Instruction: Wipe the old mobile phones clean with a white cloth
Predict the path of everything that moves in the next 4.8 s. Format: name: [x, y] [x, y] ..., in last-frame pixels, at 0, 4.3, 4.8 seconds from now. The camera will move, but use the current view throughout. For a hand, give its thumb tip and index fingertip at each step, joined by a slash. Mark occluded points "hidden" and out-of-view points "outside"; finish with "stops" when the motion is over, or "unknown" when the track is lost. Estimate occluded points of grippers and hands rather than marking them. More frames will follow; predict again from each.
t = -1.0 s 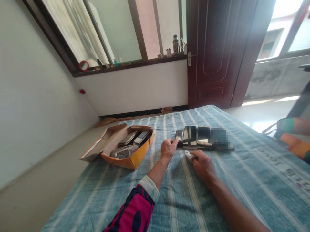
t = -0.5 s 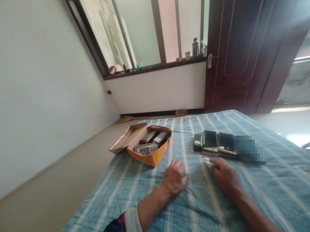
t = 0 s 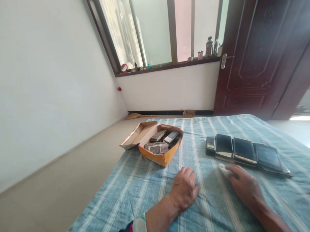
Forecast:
blue and silver keypad phone: [171, 137] [160, 124] [167, 131]
left hand: [198, 187]/[196, 184] [161, 132]/[160, 124] [166, 139]/[167, 129]

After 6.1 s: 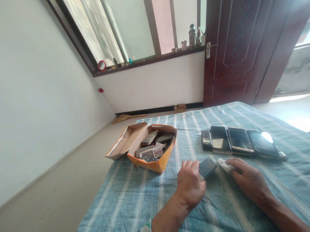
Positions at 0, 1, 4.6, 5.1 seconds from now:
blue and silver keypad phone: [204, 169] [207, 173] outside outside
left hand: [201, 182]/[201, 169] [202, 183]/[203, 174] outside outside

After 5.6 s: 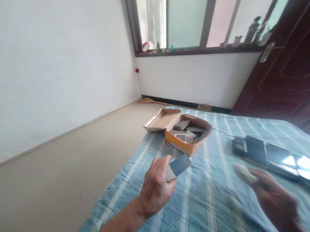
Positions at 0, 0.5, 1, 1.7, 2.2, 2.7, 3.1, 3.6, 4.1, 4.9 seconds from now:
blue and silver keypad phone: [176, 168] [233, 166] [220, 172] [225, 171] [225, 171] [223, 172] [223, 171] [220, 172] stops
white cloth: [244, 173] [226, 174] [225, 171] [243, 168] [226, 175] [243, 169] [252, 168] [230, 171] [227, 173] [230, 180]
left hand: [169, 175]/[173, 158] [221, 171]/[223, 156] [219, 173]/[222, 160] [218, 176]/[221, 161] [221, 175]/[221, 160] [219, 178]/[222, 162] [220, 178]/[214, 174] [220, 178]/[213, 175] [216, 187]/[215, 175] [217, 185]/[216, 175]
right hand: [252, 181]/[249, 174] [231, 180]/[222, 176] [230, 176]/[222, 177] [249, 171]/[240, 164] [236, 179]/[226, 180] [245, 175]/[241, 165] [252, 172]/[246, 161] [238, 177]/[226, 169] [234, 178]/[221, 171] [235, 182]/[228, 176]

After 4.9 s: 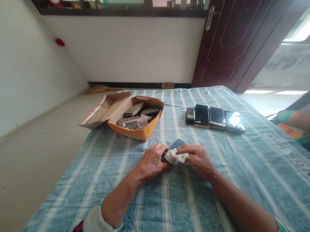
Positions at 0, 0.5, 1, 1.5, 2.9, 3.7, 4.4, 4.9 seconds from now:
blue and silver keypad phone: [173, 151] [173, 151] [173, 150] [174, 151] [170, 152] [172, 150] [181, 144] [179, 139]
white cloth: [177, 157] [175, 165] [167, 163] [193, 139] [175, 147] [182, 144] [188, 140] [188, 135]
left hand: [169, 165]/[169, 156] [169, 163]/[170, 157] [166, 163]/[170, 152] [173, 158]/[167, 158] [169, 153]/[165, 138] [170, 154]/[166, 139] [180, 148]/[179, 149] [182, 142]/[182, 142]
right hand: [182, 156]/[174, 155] [177, 163]/[171, 164] [174, 164]/[161, 168] [192, 139]/[190, 136] [177, 150]/[174, 149] [186, 143]/[180, 143] [190, 139]/[184, 138] [194, 138]/[185, 134]

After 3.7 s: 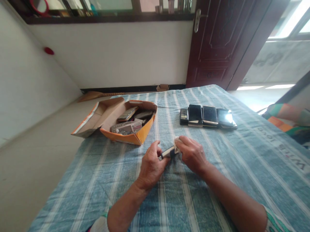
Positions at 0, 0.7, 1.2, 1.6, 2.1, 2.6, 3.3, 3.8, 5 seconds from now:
blue and silver keypad phone: [168, 153] [177, 146] [174, 141] [173, 140] [167, 140] [159, 148] [166, 154] [169, 158] [165, 151]
white cloth: [177, 146] [183, 141] [182, 136] [186, 140] [176, 139] [173, 146] [180, 145] stops
left hand: [166, 156]/[161, 142] [175, 150]/[174, 150] [177, 143]/[176, 144] [176, 140]/[175, 137] [173, 142]/[173, 138] [158, 151]/[158, 149] [164, 160]/[163, 157] [166, 167]/[164, 157] [165, 157]/[160, 155]
right hand: [180, 144]/[175, 144] [185, 139]/[178, 139] [188, 139]/[179, 135] [182, 141]/[179, 141] [182, 143]/[172, 138] [177, 147]/[171, 146] [185, 144]/[175, 144] [185, 145]/[177, 143] [184, 144]/[177, 142]

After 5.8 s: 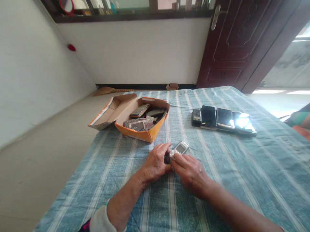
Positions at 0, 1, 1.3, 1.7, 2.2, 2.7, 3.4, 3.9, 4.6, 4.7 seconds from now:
blue and silver keypad phone: [177, 151] [174, 154] [178, 149] [182, 143] [185, 139] [189, 137] [188, 137] [189, 137] stops
white cloth: [173, 155] [182, 147] [189, 144] [180, 149] [191, 134] [198, 133] [197, 135] [201, 132] [204, 128] [205, 128]
left hand: [173, 164]/[174, 146] [172, 165]/[174, 147] [172, 160]/[174, 144] [176, 154]/[178, 139] [185, 146]/[186, 132] [182, 145]/[184, 132] [183, 145]/[184, 132] [186, 142]/[184, 134] [185, 144]/[183, 139] [185, 144]/[182, 139]
right hand: [176, 165]/[172, 166] [184, 150]/[182, 154] [193, 144]/[188, 145] [183, 152]/[182, 155] [194, 137]/[191, 140] [201, 134]/[198, 135] [200, 136]/[196, 137] [205, 132]/[200, 135] [210, 130]/[202, 128] [210, 130]/[202, 127]

